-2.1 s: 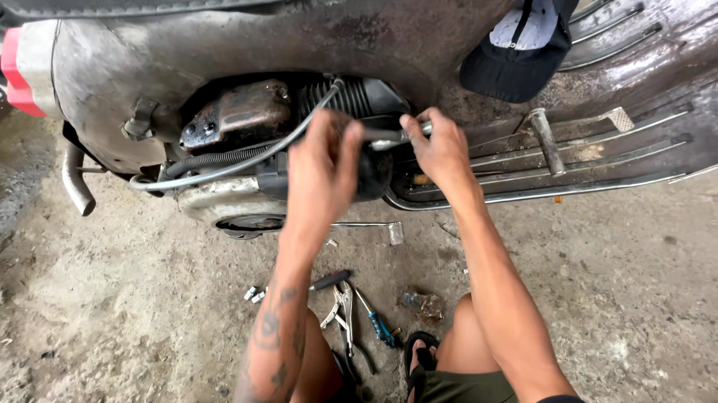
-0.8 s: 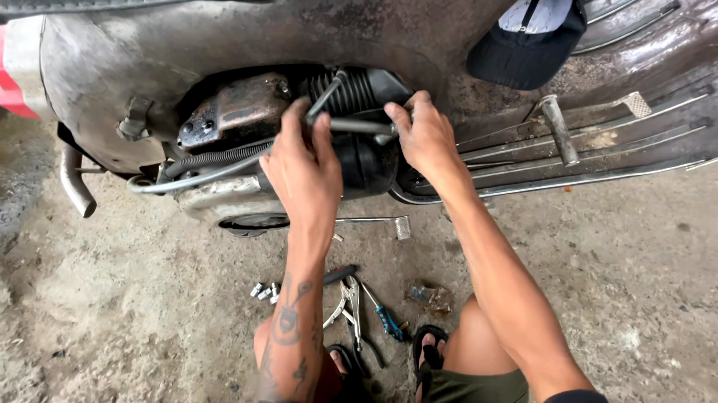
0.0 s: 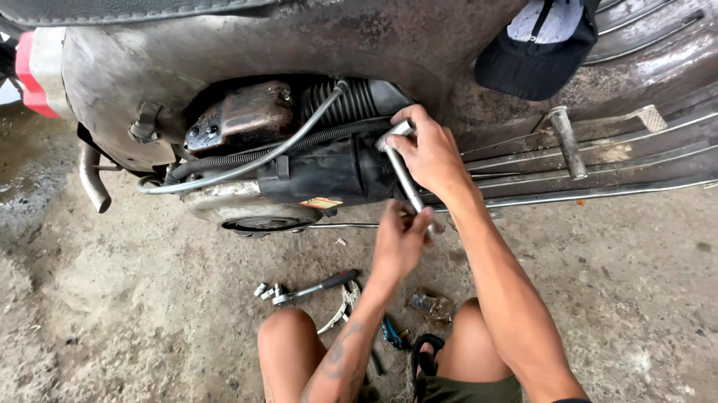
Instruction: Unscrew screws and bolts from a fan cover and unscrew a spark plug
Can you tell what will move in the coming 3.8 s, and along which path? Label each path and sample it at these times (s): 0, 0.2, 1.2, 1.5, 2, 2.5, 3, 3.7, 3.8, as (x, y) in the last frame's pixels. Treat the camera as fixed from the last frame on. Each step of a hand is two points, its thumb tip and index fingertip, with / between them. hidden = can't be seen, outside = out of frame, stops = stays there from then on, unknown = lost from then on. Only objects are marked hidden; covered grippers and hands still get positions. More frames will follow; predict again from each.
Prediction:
T-shaped metal spark plug wrench: (401, 168) (398, 146) (415, 154) (402, 168) (373, 159) (387, 156) (412, 134) (429, 132) (422, 145)
left hand: (432, 210)/(422, 210) (446, 182)/(438, 183) (440, 202)/(431, 210) (359, 165)/(347, 144) (358, 168)/(352, 139) (360, 169)/(365, 155) (403, 147)/(397, 117) (416, 138)/(413, 116) (406, 136)/(403, 111)
right hand: (391, 138)/(393, 120) (391, 139)/(386, 120) (407, 129)/(412, 113) (393, 129)/(404, 119) (389, 124)/(403, 137) (365, 176)/(374, 187) (416, 145)/(422, 134) (432, 146)/(437, 131) (436, 162)/(437, 156)

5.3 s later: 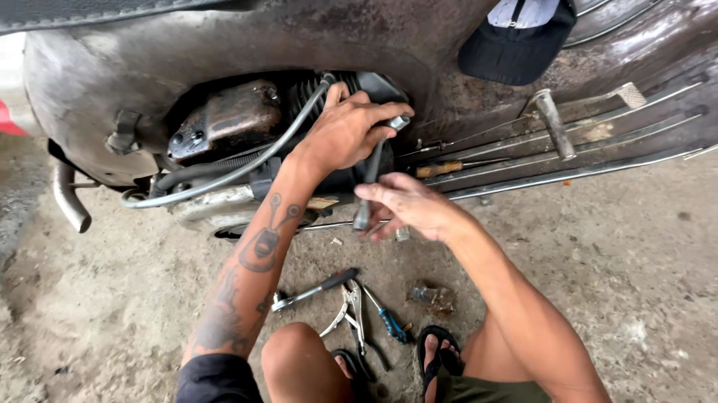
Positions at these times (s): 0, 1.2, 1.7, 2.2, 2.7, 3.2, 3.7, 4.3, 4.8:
T-shaped metal spark plug wrench: (375, 160) (407, 130) (400, 124) (379, 163) (362, 147) (355, 136) (399, 161) (350, 128) (393, 163)
left hand: (397, 131)/(407, 106) (409, 131)/(401, 113) (353, 156)/(364, 138) (355, 153)/(364, 135) (373, 164)/(356, 124) (309, 130)/(312, 122) (441, 187)/(424, 188) (297, 98)/(295, 97) (423, 199)/(415, 210)
right hand: (352, 190)/(366, 189) (387, 148)/(397, 131) (404, 126)/(408, 108) (382, 118)/(399, 132) (386, 111)/(401, 148) (376, 112)/(399, 151) (388, 121)/(399, 128) (383, 116)/(398, 158) (387, 124)/(393, 123)

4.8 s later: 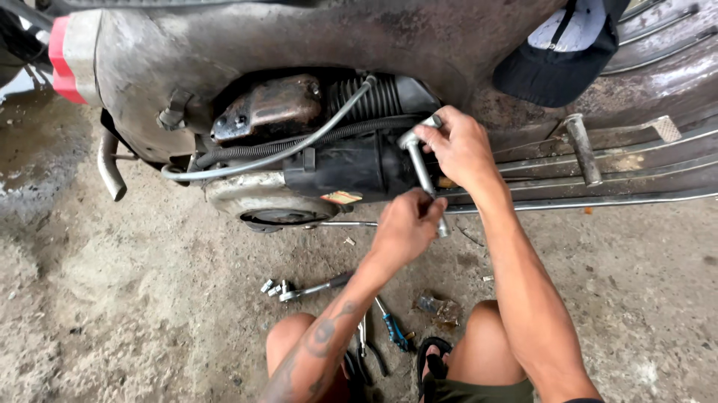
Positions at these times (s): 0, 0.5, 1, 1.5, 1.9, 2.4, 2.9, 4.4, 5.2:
T-shaped metal spark plug wrench: (420, 167) (421, 140) (425, 148) (427, 164) (431, 150) (433, 153) (456, 150) (385, 153) (420, 144)
left hand: (446, 204)/(436, 215) (467, 177)/(453, 169) (457, 168)/(451, 160) (454, 193)/(452, 193) (461, 172)/(457, 163) (462, 178)/(464, 172) (477, 177)/(469, 175) (363, 173)/(370, 144) (365, 171)/(370, 145)
right hand: (419, 129)/(424, 129) (424, 137)/(419, 121) (426, 134)/(424, 117) (428, 130)/(426, 117) (429, 132)/(423, 119) (427, 127)/(422, 111) (452, 117)/(449, 99) (418, 120)/(425, 125) (417, 135)/(418, 123)

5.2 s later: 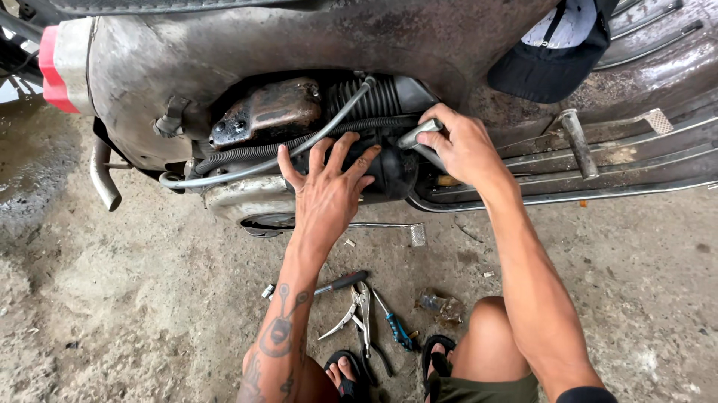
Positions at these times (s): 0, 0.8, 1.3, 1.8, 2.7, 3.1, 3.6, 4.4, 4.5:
T-shaped metal spark plug wrench: (424, 147) (424, 135) (444, 156) (420, 165) (428, 157) (420, 133) (441, 153) (391, 156) (396, 160)
left hand: (370, 176)/(374, 150) (385, 159)/(372, 141) stops
right hand: (421, 138)/(421, 126) (432, 140)/(432, 121) (443, 131)/(447, 121) (439, 124)/(456, 142) (423, 127)/(424, 121) (431, 135)/(432, 124) (445, 132)/(448, 123) (434, 115)/(458, 146) (432, 114)/(447, 145)

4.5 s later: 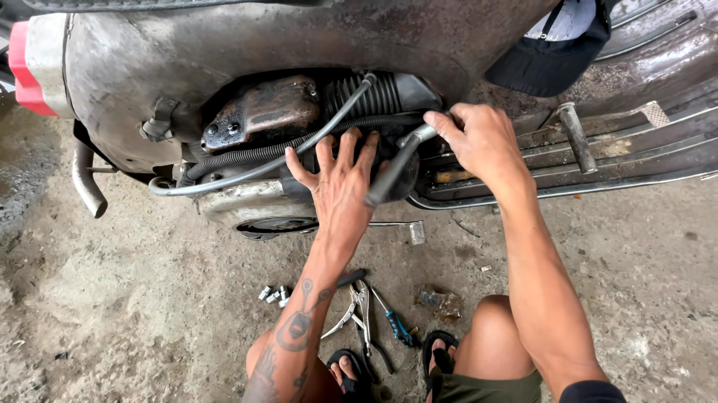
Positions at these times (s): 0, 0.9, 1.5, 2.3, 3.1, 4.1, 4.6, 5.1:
T-shaped metal spark plug wrench: (398, 161) (421, 134) (493, 173) (485, 189) hidden hidden hidden hidden
right hand: (433, 113)/(449, 144) (432, 135)/(431, 121) (502, 128)/(505, 131) (404, 137)/(419, 151) (402, 132)/(419, 153) (406, 142)/(401, 130) (410, 144)/(402, 130) (420, 140)/(406, 126)

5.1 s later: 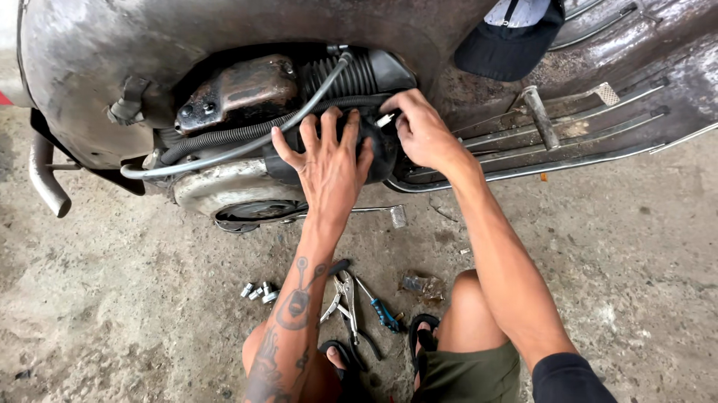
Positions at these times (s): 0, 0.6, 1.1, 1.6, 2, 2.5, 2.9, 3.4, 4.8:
white ceramic spark plug: (384, 120) (384, 120) (382, 122) (381, 124) (381, 126) (382, 124) (389, 116) (393, 126) (499, 156)
left hand: (363, 140)/(352, 116) (363, 137)/(352, 115) (364, 137)/(353, 116) (364, 141)/(356, 118) (367, 139)/(354, 114) (366, 137)/(353, 115) (367, 137)/(354, 114) (367, 139)/(355, 116) (375, 132)/(368, 112)
right hand: (397, 120)/(383, 107) (400, 124)/(390, 114) (387, 119)/(390, 114) (387, 119)/(388, 114) (381, 112)/(398, 122) (383, 111)/(392, 114) (389, 116)/(392, 111) (398, 124)/(397, 123) (507, 154)/(505, 162)

